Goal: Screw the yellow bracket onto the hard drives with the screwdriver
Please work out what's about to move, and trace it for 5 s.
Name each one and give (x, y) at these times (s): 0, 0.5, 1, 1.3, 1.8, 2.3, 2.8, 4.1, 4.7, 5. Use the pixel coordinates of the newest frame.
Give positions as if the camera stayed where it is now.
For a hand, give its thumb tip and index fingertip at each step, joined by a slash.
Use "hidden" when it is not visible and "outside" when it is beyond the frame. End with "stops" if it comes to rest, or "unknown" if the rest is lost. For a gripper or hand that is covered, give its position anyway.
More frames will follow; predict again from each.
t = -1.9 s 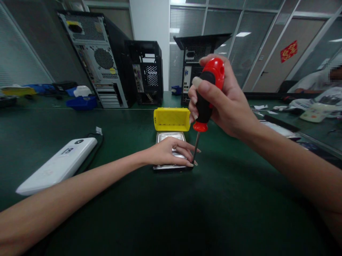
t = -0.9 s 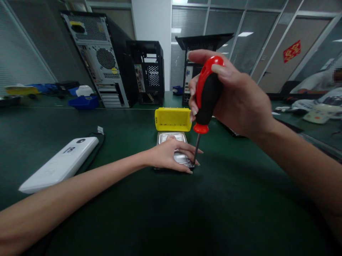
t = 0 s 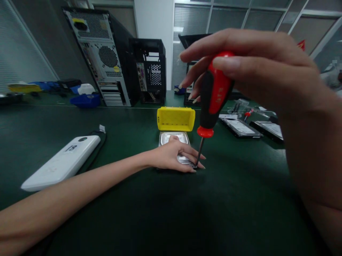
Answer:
red and black screwdriver: (211, 105) (214, 104) (215, 104) (214, 105) (216, 104) (216, 104) (217, 104) (220, 103) stops
left hand: (194, 171)/(204, 168) (196, 165)/(204, 156) (186, 130)/(190, 131) (189, 139)/(192, 141) (164, 158)/(157, 160) (159, 172)/(152, 171) (159, 171)/(154, 172) (158, 171)/(157, 173) (155, 168)/(158, 173) (154, 169)/(157, 174)
right hand: (227, 64)/(184, 58) (230, 66)/(187, 62) (219, 64)/(199, 77) (232, 65)/(195, 64) (237, 65)/(198, 69) (222, 73)/(206, 78) (230, 66)/(196, 69) (235, 59)/(205, 74) (240, 55)/(205, 79) (235, 58)/(206, 77)

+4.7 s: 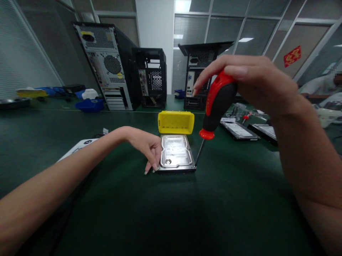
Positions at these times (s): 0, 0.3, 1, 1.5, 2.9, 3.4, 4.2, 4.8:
left hand: (157, 169)/(159, 174) (155, 170)/(158, 174) (170, 154)/(158, 159) (177, 129)/(169, 137) (188, 157)/(196, 150) stops
right hand: (226, 72)/(199, 90) (221, 75)/(199, 89) (224, 77)/(205, 90) (218, 78)/(193, 85) (219, 76)/(203, 89) (221, 72)/(202, 90) (209, 86)/(201, 90) (223, 74)/(206, 92)

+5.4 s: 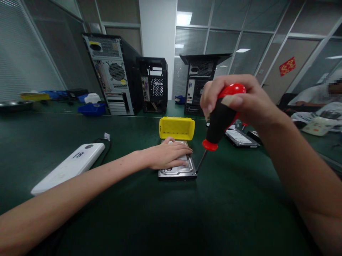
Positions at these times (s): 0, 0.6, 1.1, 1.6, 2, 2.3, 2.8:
red and black screwdriver: (219, 124) (205, 122) (205, 117) (207, 120) (205, 119) (200, 119) (206, 121)
left hand: (189, 163)/(195, 155) (189, 163)/(194, 155) (186, 160)/(192, 145) (151, 189)/(157, 139) (158, 180)/(157, 145) (160, 182)/(162, 149) (161, 182)/(162, 149)
right hand: (222, 98)/(211, 108) (219, 86)/(195, 95) (213, 79)/(189, 95) (224, 74)/(195, 93) (202, 87)/(196, 93) (198, 97)/(192, 94) (217, 81)/(197, 95)

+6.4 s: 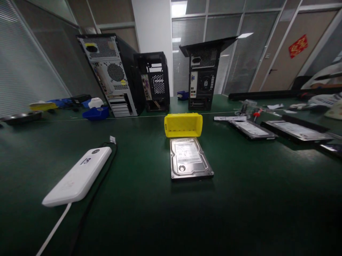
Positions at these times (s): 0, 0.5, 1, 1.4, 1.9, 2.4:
red and black screwdriver: hidden hidden (243, 104) (233, 109) (227, 110) (238, 110)

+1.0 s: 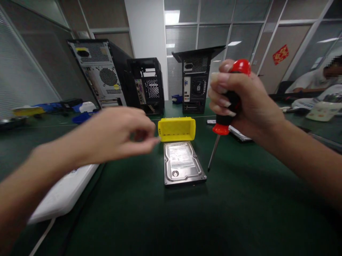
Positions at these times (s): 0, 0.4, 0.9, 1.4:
red and black screwdriver: (226, 112) (218, 117) (212, 118) (223, 117)
left hand: (154, 147)/(150, 142) (186, 216)/(168, 216) (179, 194)/(167, 200) (179, 193)/(166, 201)
right hand: (215, 79)/(228, 71) (204, 92)/(214, 85) (217, 81)/(199, 86) (210, 97)/(212, 95)

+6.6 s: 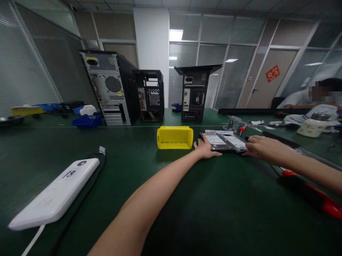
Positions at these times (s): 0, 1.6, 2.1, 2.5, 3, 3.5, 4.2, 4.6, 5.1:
silver hard drive with white label: (278, 144) hidden hidden hidden (203, 180) (189, 205) (188, 222) (181, 226) (160, 207)
left hand: (224, 156)/(204, 132) (229, 164)/(213, 136) unknown

